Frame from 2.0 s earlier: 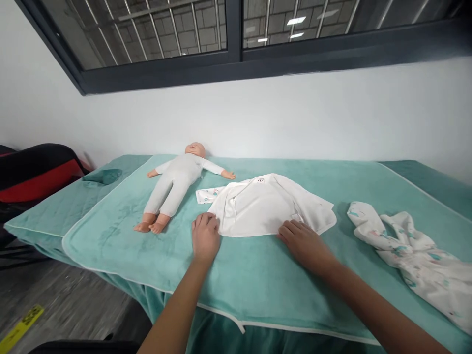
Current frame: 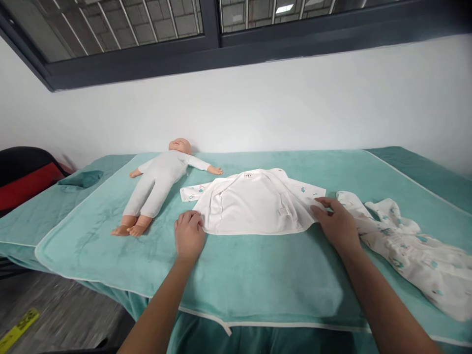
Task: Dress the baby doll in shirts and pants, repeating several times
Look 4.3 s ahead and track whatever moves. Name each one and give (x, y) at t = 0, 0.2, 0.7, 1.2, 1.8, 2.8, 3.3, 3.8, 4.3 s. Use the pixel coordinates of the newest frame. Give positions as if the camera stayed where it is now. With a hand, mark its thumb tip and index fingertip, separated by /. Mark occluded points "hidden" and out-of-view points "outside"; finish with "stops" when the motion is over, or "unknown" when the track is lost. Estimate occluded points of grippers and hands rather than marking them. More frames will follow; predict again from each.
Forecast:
right hand: (314, 207)/(316, 200) (317, 208)/(316, 199) (275, 191)/(277, 188) (268, 191)/(266, 189) (238, 198)/(240, 188) (218, 211)/(218, 203) (220, 237)/(218, 227) (220, 228)/(217, 224) (256, 204)/(266, 194)

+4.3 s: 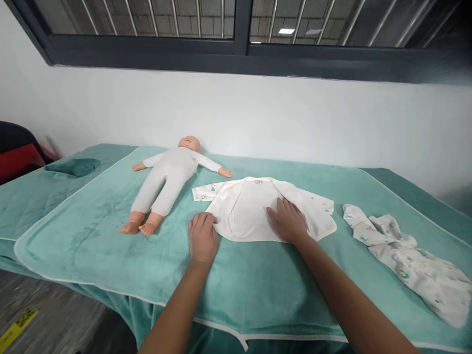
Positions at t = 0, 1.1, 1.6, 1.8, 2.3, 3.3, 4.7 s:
baby doll with white cloth body: (173, 169) (171, 168) (195, 158) (235, 168) (276, 197) (264, 200) (269, 198)
white patterned baby shirt: (260, 209) (264, 217) (264, 217) (264, 217) (264, 217) (264, 214) (271, 204)
left hand: (209, 225)/(218, 224) (168, 209)/(156, 209) (195, 216)/(183, 215) (244, 239)/(228, 233) (295, 266)/(275, 255) (235, 195)/(230, 189) (251, 166)/(248, 166)

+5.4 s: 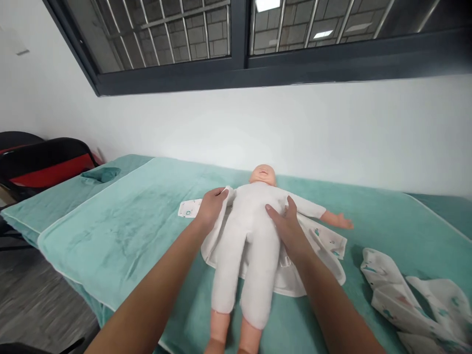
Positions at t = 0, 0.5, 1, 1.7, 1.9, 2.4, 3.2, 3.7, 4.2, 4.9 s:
baby doll with white cloth body: (253, 218) (248, 226) (248, 231) (248, 231) (245, 231) (235, 227) (227, 225) (234, 229) (242, 233) (242, 233)
white patterned baby shirt: (262, 236) (257, 233) (250, 229) (253, 230) (254, 231) (263, 238) (262, 232) (256, 217) (243, 223) (242, 221)
left hand: (233, 191)/(234, 196) (254, 188)/(259, 194) (229, 250)/(230, 234) (267, 223)/(269, 221) (289, 215)/(297, 210) (269, 197)/(279, 196) (261, 200)/(268, 197) unknown
right hand: (268, 205)/(291, 197) (258, 214)/(281, 200) unknown

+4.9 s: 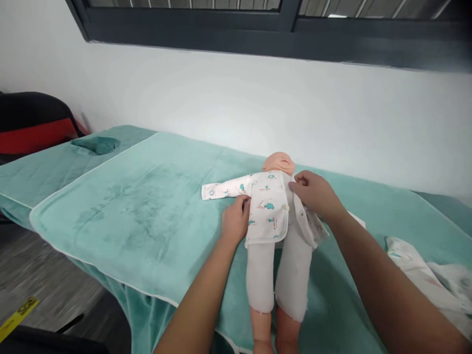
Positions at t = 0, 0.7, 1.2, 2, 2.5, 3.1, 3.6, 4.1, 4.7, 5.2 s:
baby doll with white cloth body: (277, 218) (277, 218) (277, 218) (277, 218) (277, 218) (277, 218) (277, 218) (277, 218) (282, 214) (292, 196)
white patterned baby shirt: (276, 205) (277, 203) (280, 207) (285, 207) (286, 210) (285, 210) (284, 211) (284, 211) (291, 205) (299, 186)
left hand: (248, 201)/(250, 200) (251, 202)/(248, 196) (249, 198)/(248, 193) (253, 254)/(253, 231) (250, 242)/(252, 236) (240, 243)/(243, 233) (236, 240)/(241, 232) (238, 236)/(242, 230) (262, 212)/(259, 193) (263, 193)/(260, 177)
right hand: (292, 185)/(296, 187) (317, 231)/(316, 229) (298, 230)/(290, 226) (311, 248)/(312, 254) (317, 256)/(323, 276) (330, 270)/(327, 254) (342, 274)/(340, 255) (347, 258)/(342, 247) (315, 209)/(308, 201) (316, 199)/(307, 184)

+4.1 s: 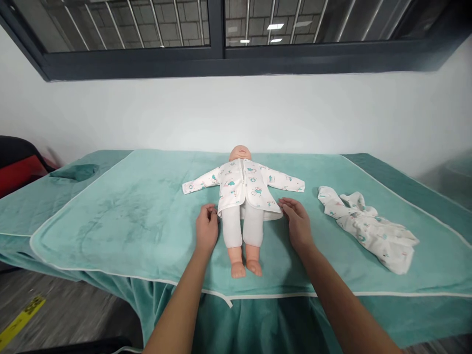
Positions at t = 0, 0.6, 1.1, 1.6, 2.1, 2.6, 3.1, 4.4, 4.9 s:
baby doll with white cloth body: (241, 193) (241, 189) (243, 176) stops
white patterned baby shirt: (243, 186) (241, 180) (242, 167) stops
white patterned baby pants: (370, 228) (370, 228) (370, 228) (370, 228) (370, 228) (358, 217) (314, 294) (270, 299) (237, 301)
left hand: (214, 212)/(216, 208) (226, 190)/(225, 179) (227, 178)/(225, 168) (220, 189)/(220, 182) (232, 218)/(226, 200) (245, 258)/(248, 234) (285, 246)/(275, 200) (282, 288)/(267, 269) (232, 223)/(237, 223)
right hand: (284, 204)/(284, 200) (262, 179)/(260, 177) (260, 172)/(256, 165) unknown

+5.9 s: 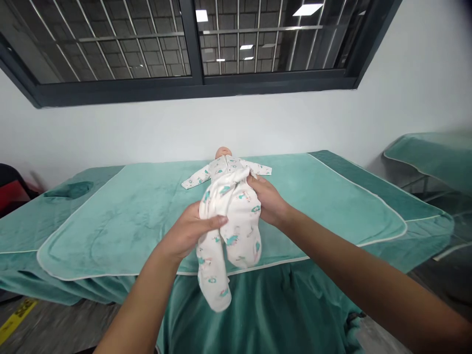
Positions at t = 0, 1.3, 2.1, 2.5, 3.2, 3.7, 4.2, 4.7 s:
white patterned baby pants: (229, 224) (234, 234) (245, 208) (245, 200) (237, 197) (234, 195) (234, 194) (240, 193)
left hand: (229, 217)/(231, 206) (242, 214)/(243, 212) (250, 191)/(250, 186) (248, 187)/(248, 183) (238, 179)/(236, 178) (232, 179)/(231, 181) (231, 175)/(230, 180) (230, 176)/(231, 177)
right hand: (240, 177)/(229, 181) (254, 218)/(250, 214) (254, 196)/(250, 190) unknown

